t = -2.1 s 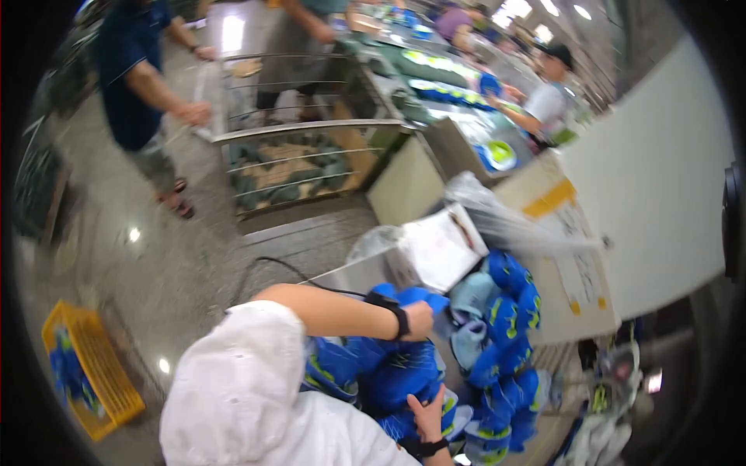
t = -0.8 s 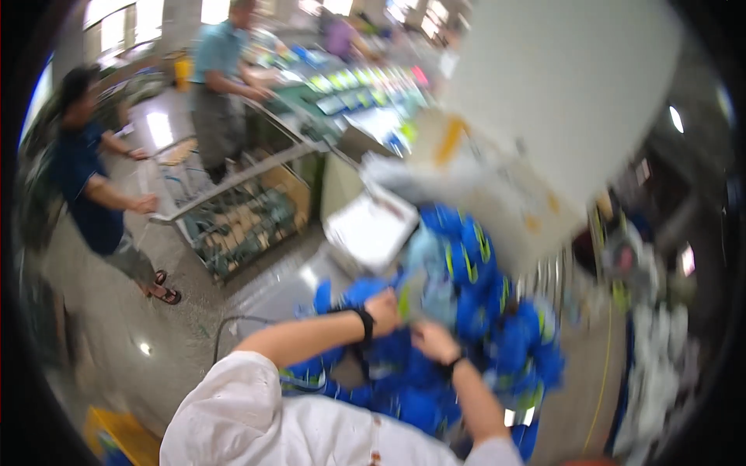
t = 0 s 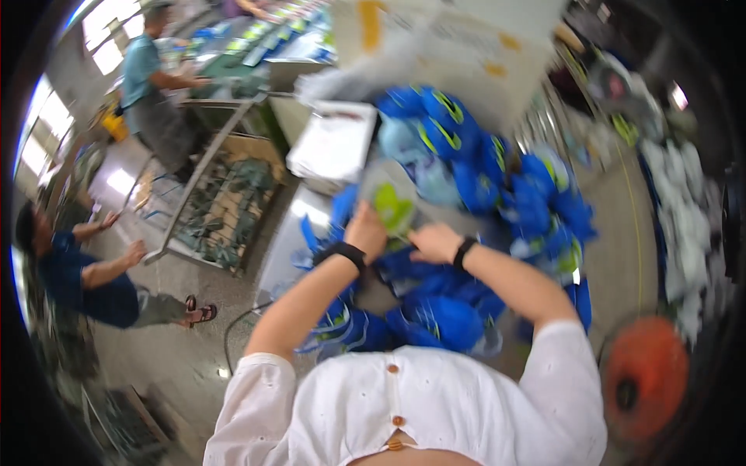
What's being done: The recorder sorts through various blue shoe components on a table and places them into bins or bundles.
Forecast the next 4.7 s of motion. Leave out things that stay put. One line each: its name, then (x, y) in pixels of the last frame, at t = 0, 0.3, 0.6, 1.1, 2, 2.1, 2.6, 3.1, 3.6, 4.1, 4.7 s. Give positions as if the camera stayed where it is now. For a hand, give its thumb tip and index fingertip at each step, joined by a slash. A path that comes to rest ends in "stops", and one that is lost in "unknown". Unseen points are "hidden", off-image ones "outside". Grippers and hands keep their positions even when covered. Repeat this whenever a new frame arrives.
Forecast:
bundle of blue shoe uppers: (338, 262) (341, 276) (345, 261) (350, 257) (353, 250) (354, 249) (348, 247) (348, 247) (348, 247) (350, 255) (355, 260)
bundle of blue shoe uppers: (431, 297) (462, 293) (463, 296) (458, 296) (461, 295) (462, 292) (457, 292) (453, 293) (451, 292) (451, 294) (457, 297)
left hand: (381, 235)/(378, 229) (371, 245)/(368, 239) (408, 249)/(407, 239) (423, 245)/(427, 233) (430, 246)/(431, 245) (431, 244)/(431, 243) (433, 245)/(433, 245) (430, 236)/(429, 237) (417, 222)/(422, 218) (412, 240)/(407, 236) (415, 229)/(414, 225)
right hand: (418, 258)/(423, 243) (476, 269)/(483, 263) (477, 258)/(480, 250) (465, 244)/(463, 243) (451, 265)/(459, 263) (453, 261)/(458, 259) (446, 257)/(450, 257) (448, 261)/(448, 259) (438, 235)/(441, 226) (442, 241)/(448, 235) (411, 247)/(414, 253)

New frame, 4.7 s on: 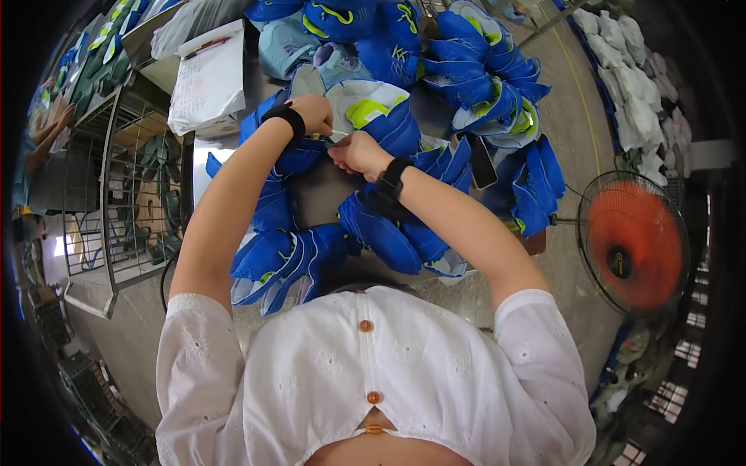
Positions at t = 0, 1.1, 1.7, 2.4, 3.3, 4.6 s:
bundle of blue shoe uppers: (270, 198) (256, 178) (256, 178) (265, 222) (246, 215) (183, 188)
black thread snips: hidden (393, 108) (511, 126) hidden hidden hidden
clear plastic tie strip: (338, 136) (369, 108) (470, 98) hidden hidden hidden
left hand: (326, 133)/(324, 129) (368, 117)/(364, 111) (411, 135)/(406, 124) (345, 300)/(300, 289) (262, 284)/(226, 260) (184, 283)/(162, 219)
right hand: (329, 155)/(335, 159) (378, 110)/(382, 121) (528, 97)/(514, 101) (335, 218)/(326, 208) (315, 226)/(309, 202) (210, 208)/(238, 197)

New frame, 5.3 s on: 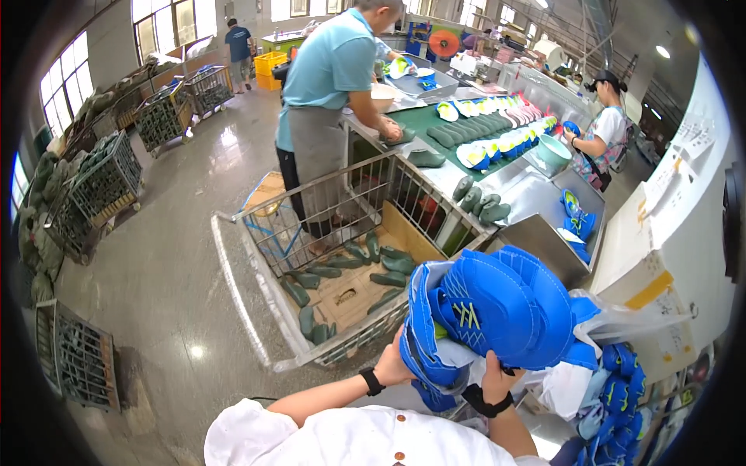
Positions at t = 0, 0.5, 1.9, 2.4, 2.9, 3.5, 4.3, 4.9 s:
bundle of blue shoe uppers: (490, 320) (567, 147) (559, 217) stops
bundle of blue shoe uppers: outside outside outside outside outside outside outside (133, 336)
black thread snips: (508, 368) hidden hidden hidden outside outside outside (189, 341)
left hand: (429, 371)/(413, 320) (549, 190)/(531, 154) (512, 285)/(520, 283) (539, 397)/(537, 406) (583, 453)/(592, 454) (586, 463)/(583, 460) outside (144, 388)/(152, 395)
right hand: (491, 351)/(506, 342) (587, 150)/(591, 150) (535, 252)/(530, 254) (498, 442)/(496, 441) outside outside outside (188, 331)/(185, 338)

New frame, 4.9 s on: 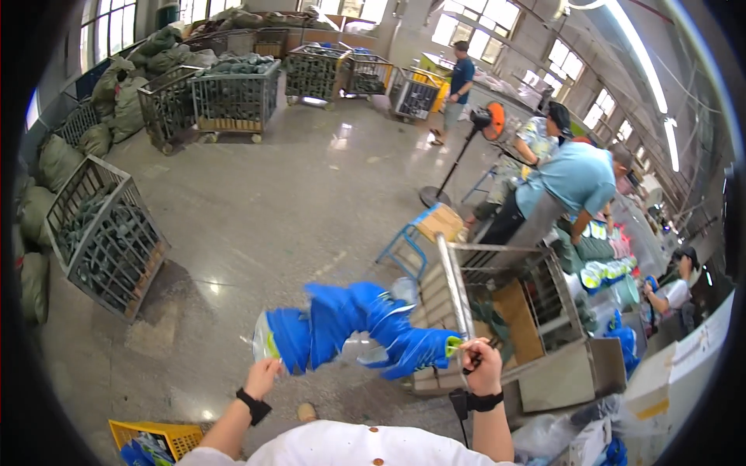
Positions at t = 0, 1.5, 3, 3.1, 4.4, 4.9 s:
bundle of blue shoe uppers: (356, 320) (273, 115) (319, 75) (321, 76) (435, 90) (479, 110)
black thread snips: (480, 354) hidden hidden hidden (445, 93) hidden
clear plastic tie strip: hidden hidden hidden hidden (449, 88) (494, 100)
left hand: (277, 362)/(281, 371) (249, 138)/(250, 140) (308, 83)/(308, 84) (314, 85)/(314, 86) (431, 97)/(430, 98) (485, 115)/(484, 115)
right hand: (481, 346)/(475, 351) (300, 135)/(299, 139) (325, 75)/(325, 77) (327, 76)/(326, 78) (444, 92)/(443, 92) (484, 116)/(481, 116)

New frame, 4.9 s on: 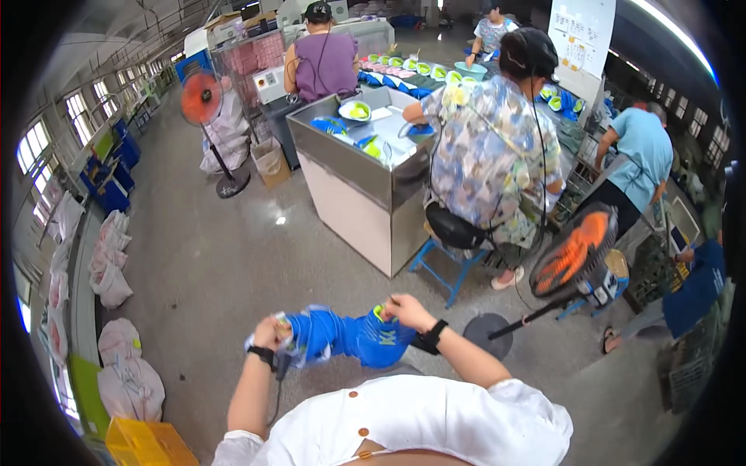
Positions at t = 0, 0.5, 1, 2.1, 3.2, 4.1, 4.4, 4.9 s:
bundle of blue shoe uppers: (338, 334) (344, 82) (389, 130) (389, 128) hidden hidden hidden hidden
clear plastic tie strip: (400, 257) (396, 86) hidden (436, 429) (647, 440) hidden hidden (716, 317)
left hand: (272, 313)/(280, 318) (296, 73)/(304, 75) (347, 117)/(347, 120) (457, 398)/(456, 393) (651, 425)/(647, 433) unknown
right hand: (387, 305)/(387, 313) (394, 96)/(393, 98) (388, 163)/(393, 153) (417, 458)/(412, 458) (653, 443)/(651, 443) unknown

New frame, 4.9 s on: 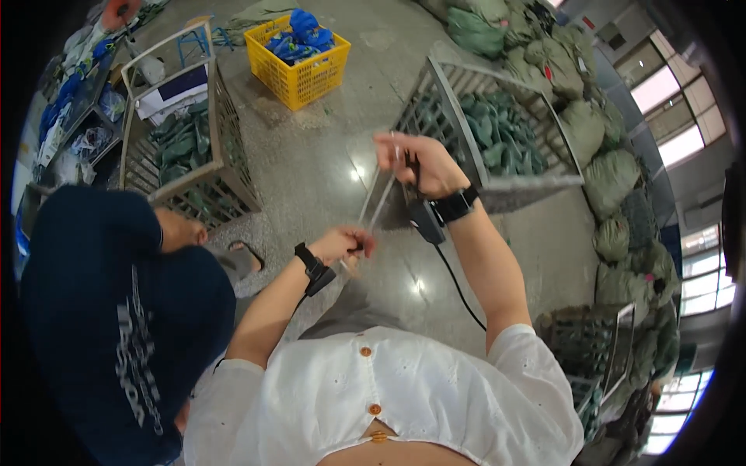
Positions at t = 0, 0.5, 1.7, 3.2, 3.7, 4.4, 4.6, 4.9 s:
black thread snips: (413, 167) (359, 66) hidden hidden hidden hidden hidden hidden
clear plastic tie strip: (378, 196) (328, 100) (260, 41) (250, 24) (229, 22) (227, 2) stops
left hand: (357, 250)/(367, 251) (300, 136)/(302, 142) (239, 48)/(237, 44) (238, 31)/(239, 31) (223, 25)/(223, 26) (219, 5)/(219, 6) stops
right hand: (397, 139)/(383, 143) (350, 70)/(352, 73) (316, 27)/(314, 28) (271, 35)/(273, 36) (249, 28)/(248, 30) outside (268, 2)/(269, 4) outside

